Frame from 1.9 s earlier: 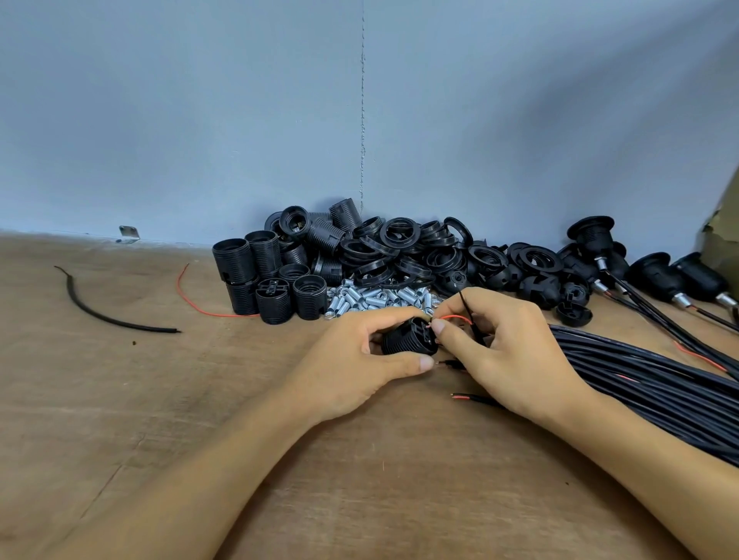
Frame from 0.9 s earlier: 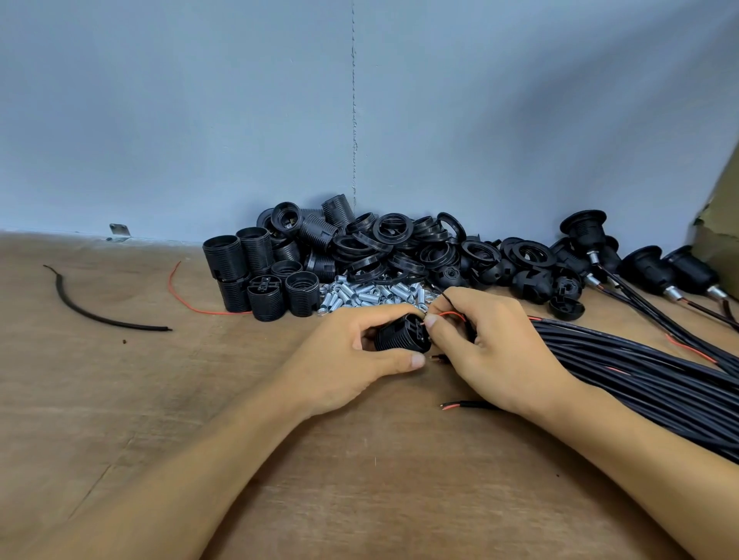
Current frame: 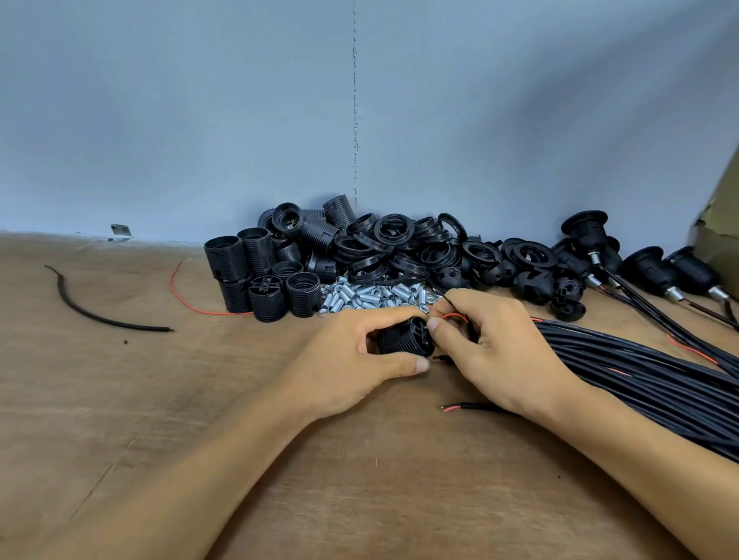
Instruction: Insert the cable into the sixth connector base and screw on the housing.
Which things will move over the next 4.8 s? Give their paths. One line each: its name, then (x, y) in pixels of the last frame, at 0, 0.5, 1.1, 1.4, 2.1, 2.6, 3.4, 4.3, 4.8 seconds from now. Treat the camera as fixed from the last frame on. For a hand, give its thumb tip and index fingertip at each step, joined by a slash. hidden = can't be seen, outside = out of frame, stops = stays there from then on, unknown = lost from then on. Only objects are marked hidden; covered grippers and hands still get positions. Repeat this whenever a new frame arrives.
black cable with red and black leads: (469, 327) (468, 327) (469, 329) (468, 324) (470, 325) (465, 323) (466, 322) (448, 320) (449, 319)
left hand: (425, 362)/(436, 314) (427, 360)/(441, 319) (427, 362)/(441, 322) (422, 358)/(432, 319) (426, 359)/(435, 316) (421, 359)/(417, 312) (428, 361)/(420, 326) (420, 355)/(415, 318) (414, 353)/(420, 304)
right hand: (432, 319)/(438, 336) (433, 321)/(438, 335) (433, 320)/(437, 337) (429, 317)/(433, 330) (429, 318)/(433, 331) (427, 313)/(436, 326) (429, 314)/(435, 330) (437, 290)/(430, 307) (432, 293)/(425, 307)

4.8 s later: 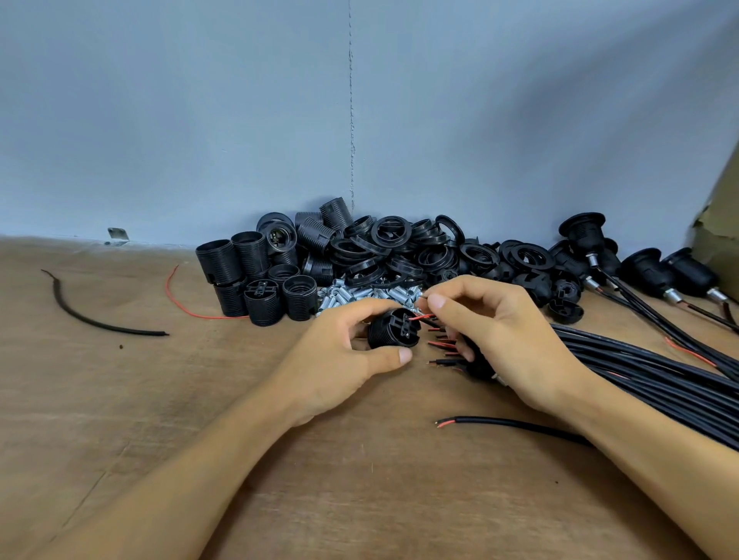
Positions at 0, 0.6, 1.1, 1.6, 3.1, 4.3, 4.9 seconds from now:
black threaded socket body: (393, 329) (391, 330) (388, 333) (387, 335) (392, 337) (387, 343) (390, 346)
black cable with red and black leads: (445, 323) (461, 325) (459, 327) (454, 335) stops
left hand: (410, 357)/(416, 308) (407, 355)/(414, 312) (410, 353)/(406, 315) (410, 357)/(406, 318) (416, 360)/(414, 333) (407, 368)/(409, 326) (411, 371)/(414, 323)
right hand: (428, 297)/(421, 311) (423, 327)/(424, 331) (422, 330)/(424, 333) (420, 334)/(424, 340) (422, 339)/(425, 346) (419, 330)/(425, 348) (420, 329)/(429, 348)

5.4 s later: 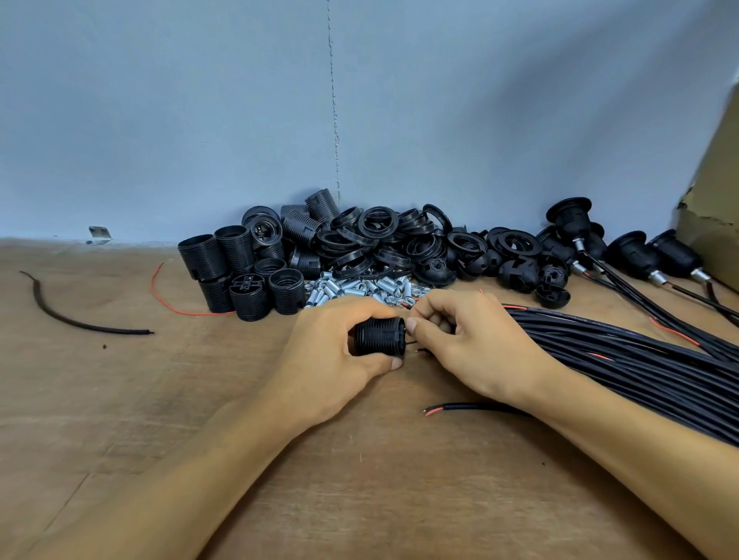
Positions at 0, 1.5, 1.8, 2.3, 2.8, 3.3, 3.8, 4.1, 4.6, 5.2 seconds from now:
black threaded socket body: (379, 337) (360, 291) (366, 290) (370, 301) (369, 299) (368, 305) (362, 317) (364, 317) (369, 321) (363, 303)
black socket cap with metal stem: hidden (420, 276) (418, 277) (420, 292) (414, 298) (406, 301) (386, 316) (387, 317) (393, 320) (398, 300)
black cable with red and black leads: (445, 324) (628, 334) (649, 301) (656, 318) (651, 337) (621, 338) hidden hidden hidden hidden
left hand: (400, 361)/(403, 318) (385, 306)/(355, 274) (392, 308)/(368, 281) (391, 314)/(373, 287) (386, 314)/(372, 287) (393, 322)/(384, 290) (424, 318)/(383, 309) (422, 322)/(385, 307) (417, 328)/(388, 311) (392, 279)/(385, 294)
right hand: (407, 319)/(418, 338) (407, 289)/(406, 263) (415, 294)/(404, 270) (418, 305)/(396, 269) (410, 312)/(389, 281) (405, 320)/(387, 277) (392, 341)/(380, 302) (393, 345)/(382, 308) (394, 348)/(382, 312) (403, 312)/(397, 274)

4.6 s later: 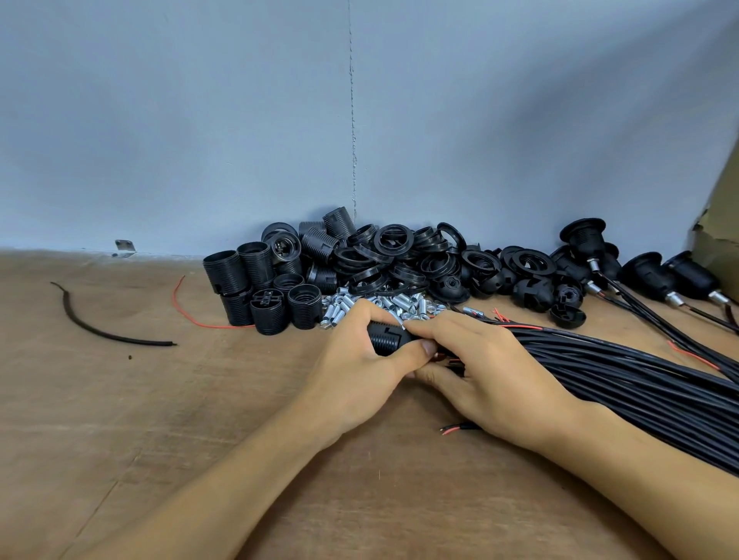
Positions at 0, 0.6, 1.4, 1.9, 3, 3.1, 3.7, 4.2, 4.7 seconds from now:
black threaded socket body: (387, 338) (381, 321) (391, 324) (414, 332) (414, 330) (412, 331) (412, 318) (417, 316) (422, 309)
black socket cap with metal stem: (410, 338) (415, 318) (418, 320) (441, 331) (441, 324) (440, 327) (445, 320) (448, 323) (453, 316)
black cable with red and black leads: hidden hidden (659, 365) (658, 362) (664, 382) (661, 384) hidden hidden hidden
black plastic shade ring: hidden hidden hidden (425, 279) (381, 304) (372, 302) (388, 316) (395, 308) (404, 305)
left hand: (435, 347)/(405, 329) (410, 297)/(401, 312) (379, 301)/(396, 313) (423, 343)/(416, 321) (378, 304)/(400, 306) (373, 299)/(391, 299) (382, 293)/(419, 301) (389, 302)/(419, 292) (394, 322)/(408, 317)
right hand: (411, 366)/(399, 330) (420, 330)/(414, 293) (448, 321)/(418, 300) (419, 286)/(413, 261) (419, 352)/(420, 286) (421, 346)/(421, 298) (422, 339)/(423, 296) (424, 330)/(422, 302) (437, 314)/(433, 289)

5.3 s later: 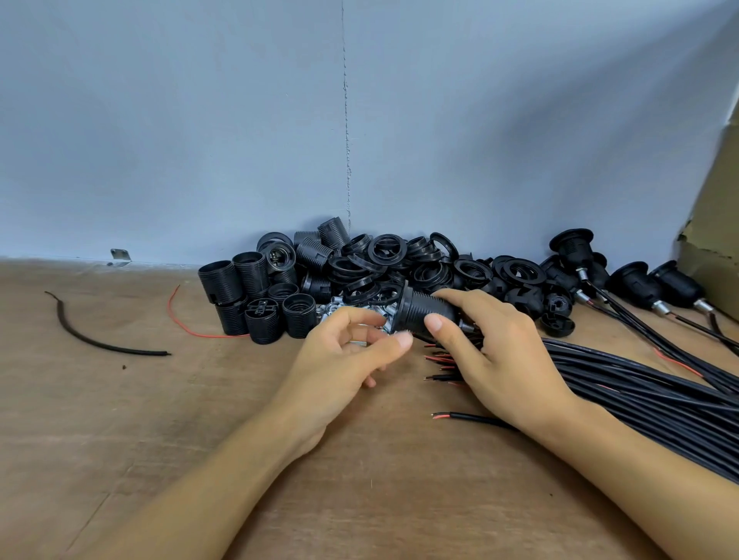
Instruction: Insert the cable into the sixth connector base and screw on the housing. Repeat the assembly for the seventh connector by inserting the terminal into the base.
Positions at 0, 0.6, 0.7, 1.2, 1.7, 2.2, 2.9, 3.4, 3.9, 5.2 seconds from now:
black threaded socket body: (419, 312) (419, 317) (426, 301) (425, 306) (431, 291) (555, 223) (612, 246) stops
black socket cap with metal stem: (448, 318) (447, 322) (456, 309) (456, 314) (458, 294) (573, 237) (596, 250) (612, 258) stops
black cable with red and black leads: hidden hidden hidden hidden (654, 377) (690, 354) (680, 351) (670, 348) stops
black plastic shade ring: (402, 308) (402, 311) (410, 295) (410, 300) (413, 289) (544, 217) (613, 236) stops
black cable with stripped red tip: (485, 420) (485, 420) (485, 420) (485, 420) (485, 420) (485, 420) (485, 420) (586, 426) (611, 462) hidden
left hand: (408, 330)/(390, 325) (402, 318)/(390, 319) (396, 348)/(386, 323) (390, 348)/(381, 321) (389, 356)/(399, 346) (408, 362)/(409, 364) (440, 381)/(423, 373) (467, 398)/(426, 382) (440, 362)/(396, 382) (351, 341)/(351, 340)
right hand: (431, 315)/(427, 296) (434, 315)/(426, 297) (444, 306)/(432, 288) (440, 306)/(430, 294) (435, 299)/(440, 270) (561, 226)/(582, 221) (592, 275)/(627, 266) (460, 244)/(463, 218) (437, 340)/(431, 343) (369, 350)/(355, 332)

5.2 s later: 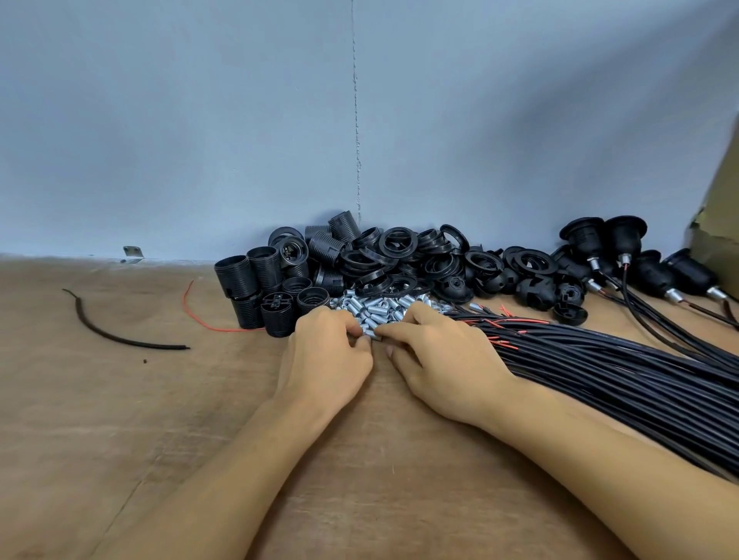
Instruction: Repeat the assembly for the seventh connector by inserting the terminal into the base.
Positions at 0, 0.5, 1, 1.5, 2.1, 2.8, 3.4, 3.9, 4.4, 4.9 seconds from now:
small silver threaded tube: (369, 334) (383, 345) (388, 319) (403, 312) (401, 311) (404, 317) (403, 313) (407, 315) (407, 323) (422, 315)
left hand: (366, 332)/(366, 332) (377, 345)/(378, 348) (392, 328)/(397, 307) (394, 316)/(403, 310) (392, 312)/(400, 306) (400, 321)/(404, 306) (400, 318)/(403, 302) (400, 320)/(404, 300) (396, 316)/(404, 307) (405, 316)/(408, 269)
right hand: (385, 341)/(370, 324) (386, 347)/(389, 342) (416, 315)/(413, 312) (409, 318)/(404, 302) (408, 317)/(404, 302) (412, 304)/(421, 336) (412, 300)/(418, 328) (415, 294)/(414, 318) (413, 306)/(419, 326) (427, 301)/(431, 317)

